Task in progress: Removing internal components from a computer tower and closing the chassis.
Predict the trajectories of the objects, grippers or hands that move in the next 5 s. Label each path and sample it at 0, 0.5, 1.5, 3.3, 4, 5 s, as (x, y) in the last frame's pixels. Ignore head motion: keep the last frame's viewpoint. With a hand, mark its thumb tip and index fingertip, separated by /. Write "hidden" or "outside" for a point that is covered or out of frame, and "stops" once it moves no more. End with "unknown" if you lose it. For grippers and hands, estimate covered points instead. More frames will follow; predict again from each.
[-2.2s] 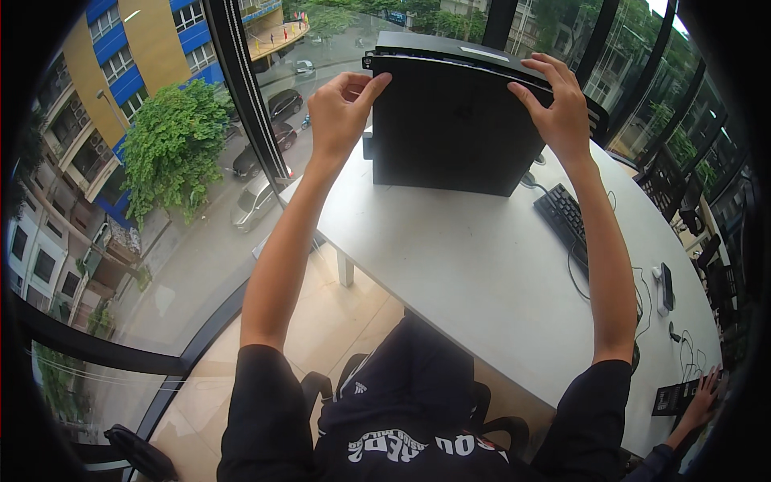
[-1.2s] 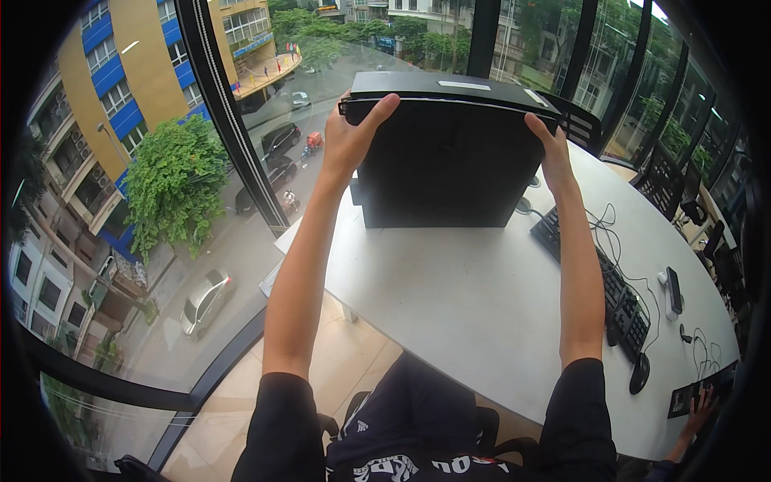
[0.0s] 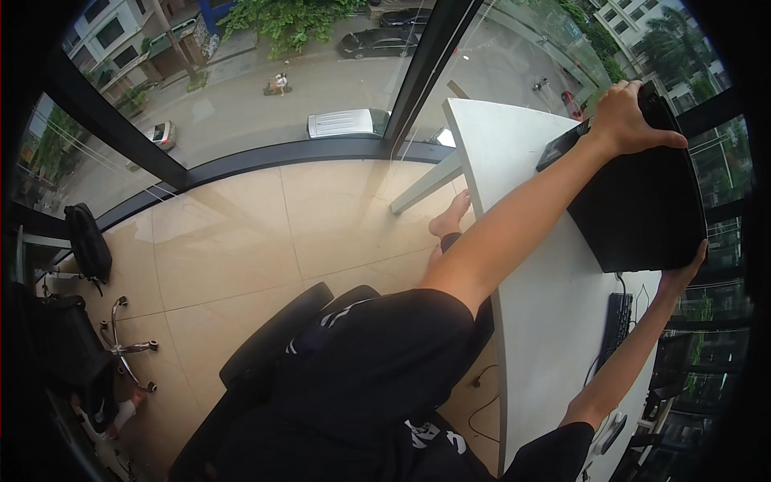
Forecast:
black tower side panel: (638, 202) (634, 204) (626, 201) (651, 227) (635, 207) (637, 206)
left hand: (679, 152)/(631, 85) (672, 155)/(638, 100) (685, 173)/(677, 117) (654, 173)/(688, 165) (665, 150)/(654, 95) (652, 154)/(656, 101)
right hand: (704, 246)/(691, 228) (700, 247)/(688, 232) (703, 240)/(692, 228) (692, 233)/(694, 244) (685, 204)/(688, 185) (676, 221)/(702, 211)

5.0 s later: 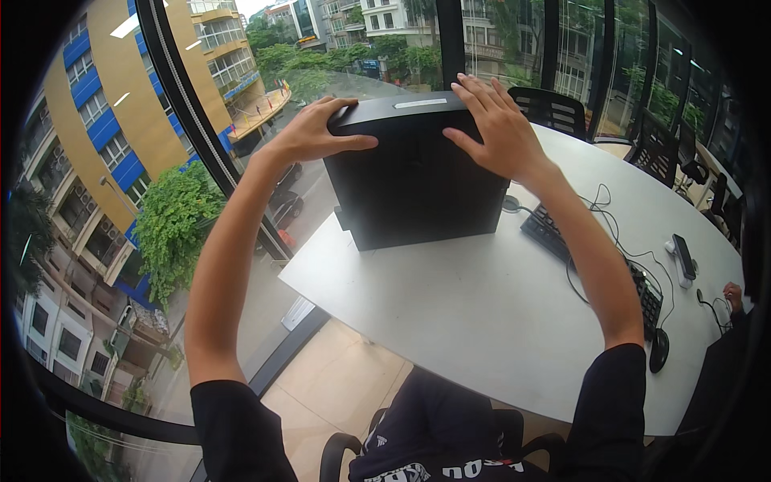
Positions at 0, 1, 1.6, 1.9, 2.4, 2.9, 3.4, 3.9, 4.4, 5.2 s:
black computer tower: (418, 172) (429, 173) (450, 174) (456, 175) (450, 183) (444, 186) (416, 174) (422, 190) (427, 186) (444, 188)
black tower side panel: (419, 181) (435, 181) (483, 177) (491, 178) (485, 185) (483, 190) (445, 195) (462, 199) (466, 197) (493, 200)
left hand: (374, 147)/(352, 101) (396, 208)/(357, 195) (453, 229)/(383, 224) (465, 236)/(389, 230) (456, 274)/(400, 237) (449, 276)/(400, 239) (426, 284)/(394, 240) (417, 296)/(402, 245) (416, 296)/(401, 248) (475, 294)/(443, 252)
right hand: (451, 138)/(461, 91) (474, 198)/(499, 177) (494, 186)/(503, 171) (499, 187)/(505, 170) (496, 206)/(500, 192) (494, 211)/(497, 201) (482, 213)/(496, 201) (424, 311)/(471, 242) (416, 293)/(483, 218) (474, 290)/(502, 203)

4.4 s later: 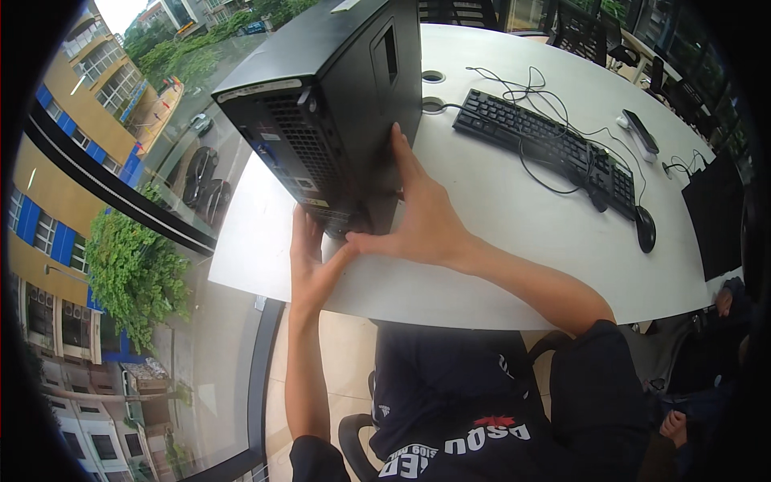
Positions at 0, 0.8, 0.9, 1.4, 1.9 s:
black computer tower: (331, 114) (361, 107) (365, 99) (384, 100) (358, 99)
black tower side panel: (377, 108) (412, 102) (415, 96) (410, 89) (392, 87)
left hand: (358, 243)/(321, 194) (426, 218)/(371, 181) (424, 215)/(375, 181) (391, 212)/(362, 175) (386, 211)/(376, 187)
right hand: (355, 240)/(406, 126) (423, 214)/(424, 104) (423, 213)/(427, 102) (427, 221)/(428, 129) (433, 217)/(425, 151)

